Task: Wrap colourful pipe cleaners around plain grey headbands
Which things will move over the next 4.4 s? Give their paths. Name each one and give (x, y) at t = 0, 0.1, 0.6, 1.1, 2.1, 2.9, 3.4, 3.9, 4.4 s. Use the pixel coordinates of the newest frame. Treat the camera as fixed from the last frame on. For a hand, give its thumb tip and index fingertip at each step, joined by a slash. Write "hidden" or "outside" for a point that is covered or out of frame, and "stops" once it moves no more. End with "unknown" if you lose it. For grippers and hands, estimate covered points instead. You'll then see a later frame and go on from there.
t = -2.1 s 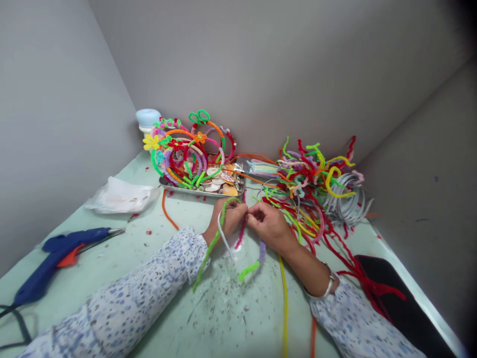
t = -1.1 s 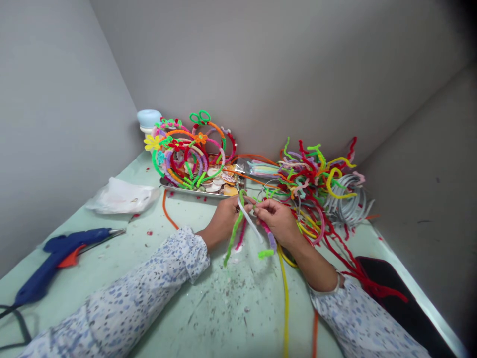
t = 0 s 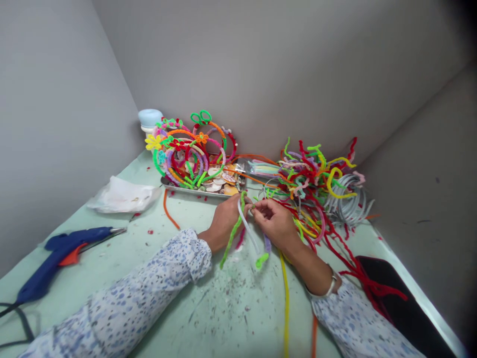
grey headband partly wrapped in green, purple and pink: (251, 213) (251, 213) (252, 213) (259, 206) (259, 206) (259, 206) (260, 209) (259, 209) (256, 208)
green pipe cleaner: (236, 229) (237, 229) (242, 232) (256, 185) (238, 180) (252, 178) (254, 189) (256, 191) (251, 190)
left hand: (250, 205)/(253, 207) (250, 205)/(252, 207) (251, 207)/(255, 205) (246, 194)/(248, 182) (257, 206)/(253, 209) (253, 211)/(254, 214) (260, 206)/(259, 210) (261, 208)/(258, 207) (257, 205)/(253, 206)

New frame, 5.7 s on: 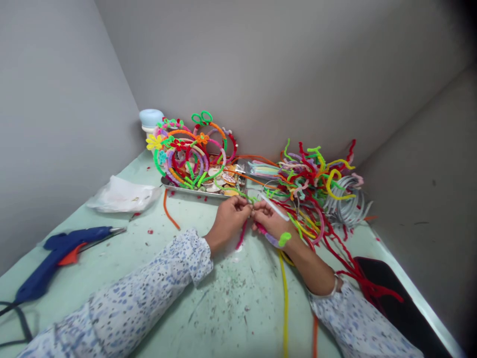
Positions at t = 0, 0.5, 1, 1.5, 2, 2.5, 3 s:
green pipe cleaner: (235, 192) (229, 192) (216, 213) (266, 201) (255, 186) (242, 187) (239, 182)
left hand: (251, 206)/(250, 207) (249, 206)/(249, 206) (251, 209)/(250, 211) (262, 210)/(253, 212) (253, 201)/(248, 204) (249, 201)/(244, 205) (254, 206)/(259, 201)
right hand: (250, 212)/(254, 210) (253, 214)/(246, 203) (256, 211)/(258, 188) (273, 198)/(272, 201) (259, 207)/(259, 203) (252, 214)/(252, 207) (263, 202)/(260, 206)

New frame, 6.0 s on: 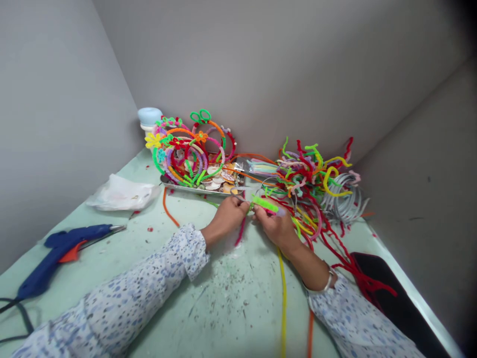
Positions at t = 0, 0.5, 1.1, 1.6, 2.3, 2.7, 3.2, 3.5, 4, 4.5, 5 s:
grey headband partly wrapped in green, purple and pink: (250, 204) (255, 201) (257, 200) (257, 201) (251, 204) (256, 201) (250, 203) (255, 201) (258, 198) (256, 200) (253, 200)
green pipe cleaner: (224, 207) (254, 209) (250, 216) (250, 216) (222, 219) (232, 233) (223, 236) (224, 231) (230, 230) (246, 232) (236, 203)
left hand: (249, 206)/(248, 213) (249, 205)/(254, 208) (252, 204)/(252, 202) (251, 203)/(250, 202) (253, 201)/(243, 206) (257, 204)/(248, 206) (250, 203)/(245, 207) (252, 202)/(248, 206) (254, 205)/(256, 204) stops
right hand: (257, 210)/(252, 207) (262, 200)/(258, 205) (259, 201)/(255, 205) (259, 201)/(253, 204) (254, 207)/(251, 213) (256, 203)/(252, 206) (255, 206)/(253, 222) (256, 203)/(253, 209) (256, 204)/(257, 211) (258, 202)/(253, 207) (258, 201)/(255, 206)

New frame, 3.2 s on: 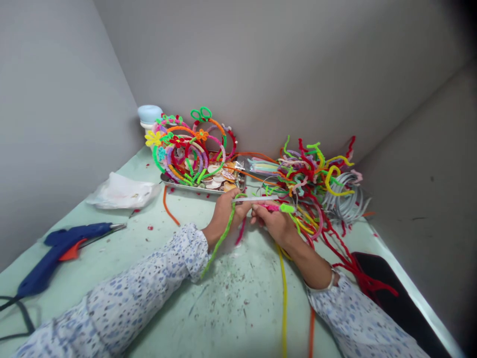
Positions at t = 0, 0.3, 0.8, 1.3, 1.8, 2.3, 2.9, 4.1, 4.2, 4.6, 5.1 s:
grey headband partly wrapped in green, purple and pink: (251, 202) (255, 200) (259, 197) (256, 199) (254, 199) (253, 200) (253, 201) (264, 202) (262, 201) (253, 203) (252, 205)
green pipe cleaner: (224, 235) (225, 229) (231, 229) (247, 231) (236, 202) (233, 209) (235, 211) (249, 194) (252, 196) (234, 200) (243, 203)
left hand: (251, 202)/(246, 205) (253, 201)/(249, 205) (255, 204)/(257, 203) (254, 203)/(257, 203) (253, 200)/(255, 202) (252, 198)/(256, 200) (260, 199)/(259, 208) (245, 194)/(241, 183) (249, 199)/(249, 186) (250, 202)/(256, 201) (251, 203)/(253, 203)
right hand: (255, 205)/(254, 221) (257, 202)/(254, 208) (257, 203)/(257, 210) (258, 201)/(254, 206) (259, 200)/(256, 205) (260, 202)/(256, 201) (262, 199)/(257, 201) (265, 199)/(262, 203) (263, 200)/(261, 203) (258, 201)/(256, 204) (257, 202)/(256, 201)

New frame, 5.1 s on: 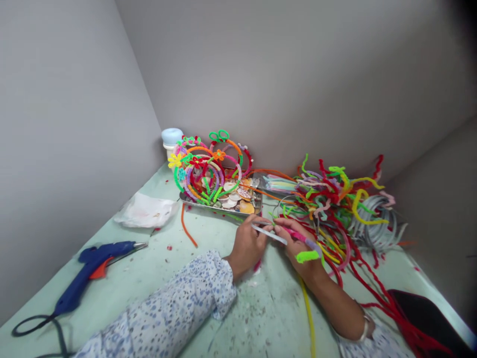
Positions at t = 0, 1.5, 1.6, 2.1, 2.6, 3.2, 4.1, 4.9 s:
grey headband partly wrapped in green, purple and pink: (271, 228) (270, 222) (270, 221) (296, 213) (276, 217) (277, 220) (271, 223) (272, 224)
green pipe cleaner: (261, 225) (271, 222) (272, 221) (257, 216) (242, 204) (240, 201) (237, 211) (235, 223)
left hand: (269, 225)/(272, 226) (269, 225)/(271, 226) (270, 226)/(271, 226) (274, 231)/(281, 233) (274, 224)/(280, 222) (277, 221)/(278, 223) unknown
right hand: (276, 225)/(274, 222) (277, 230)/(272, 226) (278, 229)/(273, 225) (295, 214)/(293, 220) (279, 223)/(279, 229) (278, 224)/(277, 229) (271, 225)/(269, 234) (272, 225)/(270, 235)

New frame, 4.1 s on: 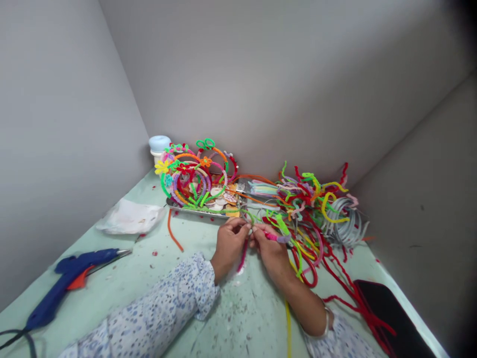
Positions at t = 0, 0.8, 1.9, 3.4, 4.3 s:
green pipe cleaner: (222, 216) (219, 227) (215, 237) (224, 227) (245, 214)

